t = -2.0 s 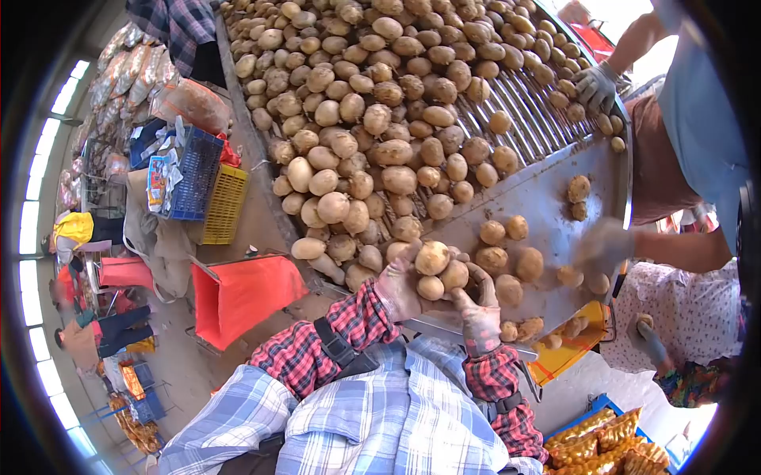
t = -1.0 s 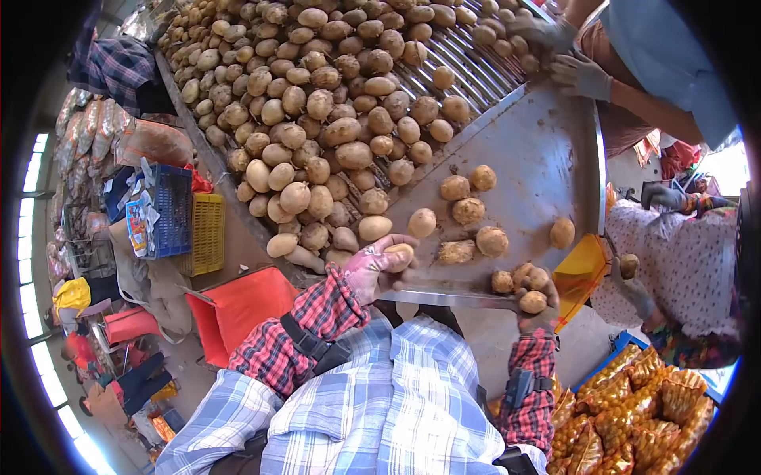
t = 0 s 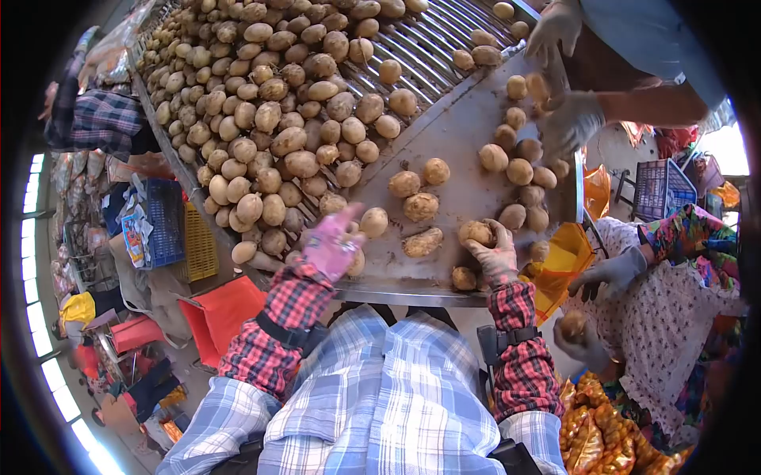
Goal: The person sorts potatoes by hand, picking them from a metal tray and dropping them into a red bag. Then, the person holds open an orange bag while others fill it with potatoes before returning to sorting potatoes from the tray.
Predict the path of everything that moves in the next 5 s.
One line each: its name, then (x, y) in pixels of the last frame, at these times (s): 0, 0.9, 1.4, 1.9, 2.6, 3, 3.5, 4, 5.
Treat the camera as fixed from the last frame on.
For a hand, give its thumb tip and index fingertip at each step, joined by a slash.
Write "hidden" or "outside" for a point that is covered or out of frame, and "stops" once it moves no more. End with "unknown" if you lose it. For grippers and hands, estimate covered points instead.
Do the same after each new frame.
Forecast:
handful of potatoes: hidden hidden hidden hidden hidden hidden (301, 232) (336, 243) (273, 295)
left hand: (361, 237)/(359, 207) (340, 254)/(326, 206) (447, 273)/(440, 222) (320, 231)/(332, 237) (336, 185)/(334, 162) (316, 167)/(341, 166) (279, 207)/(316, 202) (303, 230)/(347, 220) (244, 286)/(265, 257)
right hand: (470, 243)/(484, 218) (521, 279)/(516, 276) (494, 284)/(500, 265) (379, 164)/(368, 144) (376, 178)/(370, 161) (345, 165)/(354, 148) (384, 143)/(360, 118) (361, 247)/(354, 214) (287, 283)/(269, 250)

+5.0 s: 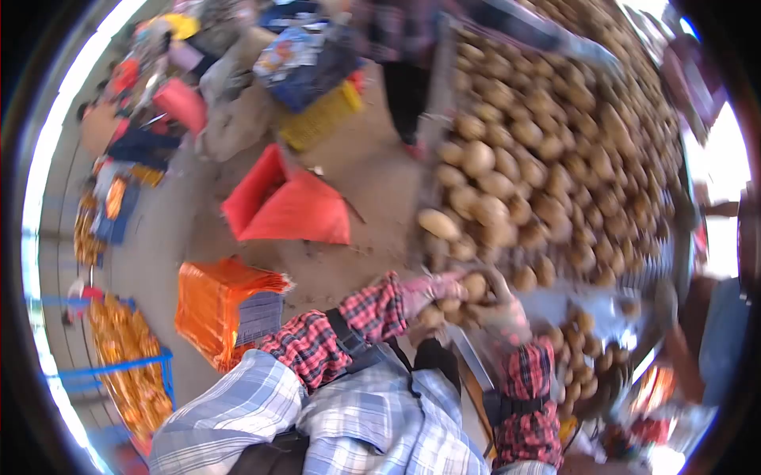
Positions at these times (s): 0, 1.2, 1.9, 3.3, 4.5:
handful of potatoes: (452, 302) (306, 250) (279, 240) hidden hidden
left hand: (464, 282)/(480, 270) (297, 228)/(298, 247) (275, 233)/(285, 230) (543, 231)/(569, 205) (546, 299)/(572, 276)
right hand: (469, 305)/(480, 264) (309, 267)/(322, 231) (280, 185)/(285, 175) (484, 336)/(485, 313) (582, 309)/(606, 285)

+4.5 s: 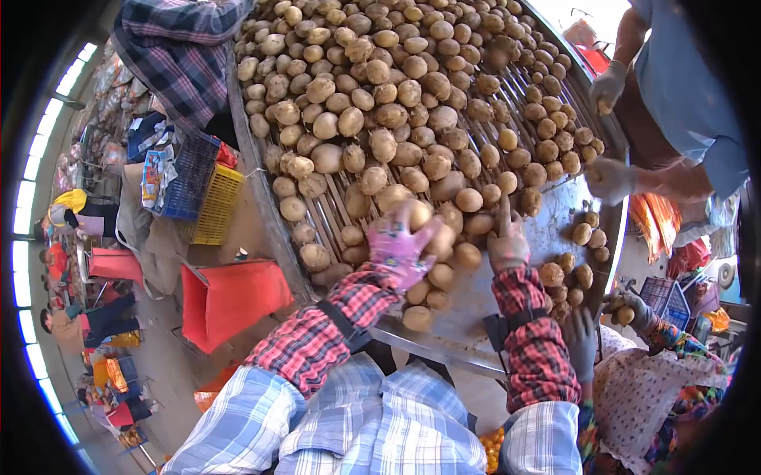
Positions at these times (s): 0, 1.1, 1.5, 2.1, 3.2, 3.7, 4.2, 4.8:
handful of potatoes: hidden (392, 285) (365, 308) (224, 337) (262, 306) hidden hidden hidden
left hand: (432, 259)/(440, 222) (365, 257)/(399, 262) (339, 286)/(374, 290) (209, 323)/(201, 323) (246, 289)/(265, 280) (370, 231)/(365, 222) (441, 320)/(445, 299) (471, 300)/(485, 270)
right hand: (496, 234)/(505, 196) (493, 165)/(485, 135) (484, 137)/(490, 122) (295, 266)/(286, 269) (363, 266)/(356, 249) (499, 289)/(506, 265) (488, 343)/(502, 321) (487, 350)/(505, 322)

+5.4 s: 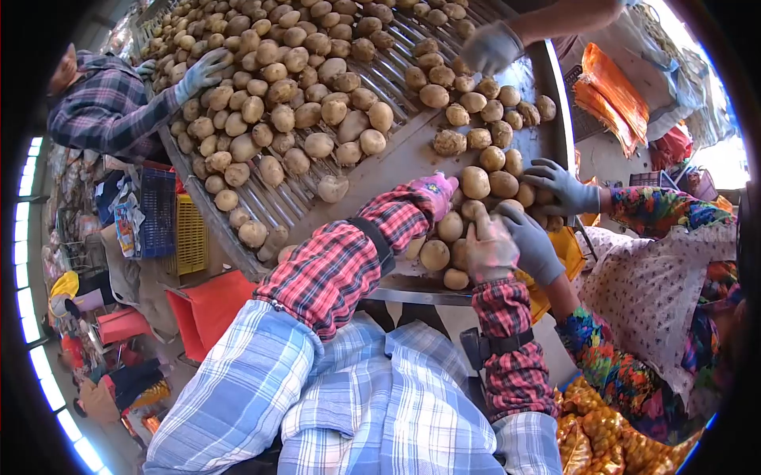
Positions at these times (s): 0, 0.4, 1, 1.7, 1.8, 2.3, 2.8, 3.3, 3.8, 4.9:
handful of potatoes: hidden (373, 226) (339, 233) (380, 239) (388, 238) (415, 262) (448, 255) (466, 252) (346, 251) hidden
oblong pale potato: hidden hidden (370, 158) (370, 158) (370, 158) (370, 158) (370, 158) (268, 217) (192, 272) hidden
small round potato: (333, 188) (333, 188) (333, 188) (333, 188) (333, 188) (333, 188) (375, 197) (415, 187) (224, 288) hidden
left hand: (449, 209)/(453, 185) (368, 204)/(395, 208) (311, 211)/(349, 211) (378, 218)/(398, 220) (398, 226)/(404, 219) (397, 266)/(401, 211) (391, 216)/(373, 184) (421, 203)/(411, 175) (235, 259)/(261, 237) (107, 356)/(108, 346)
right hand: (474, 229)/(476, 210) (457, 211)/(463, 194) (421, 249)/(408, 232) (473, 229)/(475, 223) (465, 235)/(462, 224) (429, 249)/(404, 220) (468, 247)/(446, 216) (491, 242)/(464, 218) (359, 230)/(332, 221) (225, 339)/(235, 330)

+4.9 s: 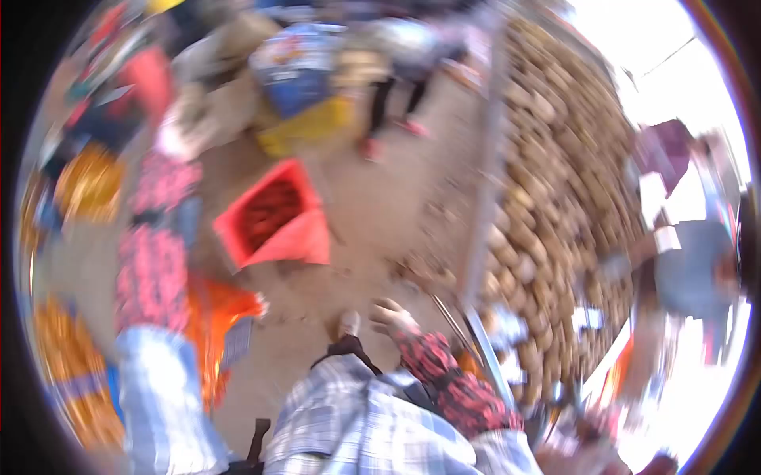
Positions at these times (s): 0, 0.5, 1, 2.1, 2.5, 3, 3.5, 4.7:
orange bag of potatoes: (542, 429) (542, 429) (542, 429) (542, 429) (542, 429) (542, 429) (542, 429) (505, 417)
left hand: (181, 110)/(197, 103) (508, 326)/(521, 319) (536, 377)/(552, 357) (534, 432)/(543, 430) (539, 412)/(544, 412) (525, 436)/(541, 427) (543, 404)/(555, 397) (542, 412)/(557, 402)
right hand: (374, 308)/(372, 302) (523, 391)/(535, 382) (534, 397)/(556, 387) (508, 441)/(523, 439) (468, 460)/(482, 459) (471, 458)/(475, 456) (478, 452)/(478, 447) (487, 424)/(488, 418)

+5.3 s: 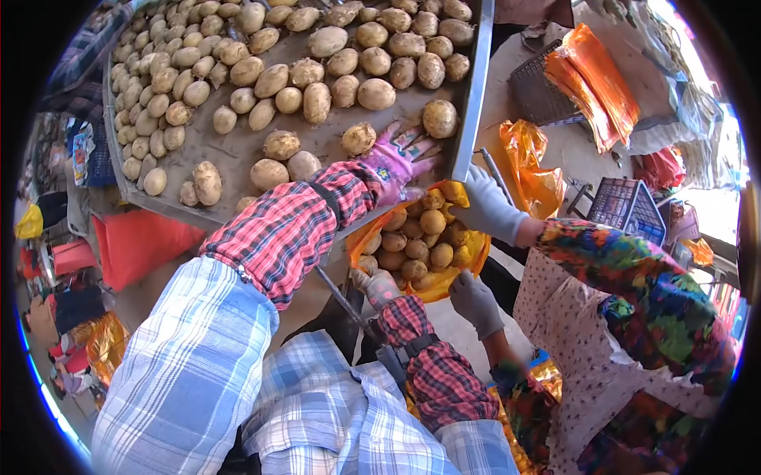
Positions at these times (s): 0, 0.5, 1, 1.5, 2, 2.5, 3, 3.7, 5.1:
orange bag of potatoes: (419, 243) (427, 244) (448, 259) (487, 356) (479, 385) (459, 355) stops
empty orange bag: (530, 169) (530, 169) (530, 169) (530, 169) (530, 169) (530, 169) (531, 170) (548, 280) (470, 295)
left hand: (420, 193)/(437, 155) (421, 194)/(435, 157) (365, 212)/(382, 183) (354, 229)/(366, 190) (401, 223)/(435, 207) (419, 206)/(434, 194) (404, 226)/(411, 208) (410, 202)/(435, 184) (503, 261)/(522, 222)
right hand: (354, 266)/(357, 263) (370, 271)/(370, 271) (417, 324)/(416, 323) (483, 429)/(485, 426) (461, 410)/(462, 414) (501, 228)/(499, 227) (505, 183)/(508, 186) (518, 329)/(519, 323) (479, 282)/(478, 275)

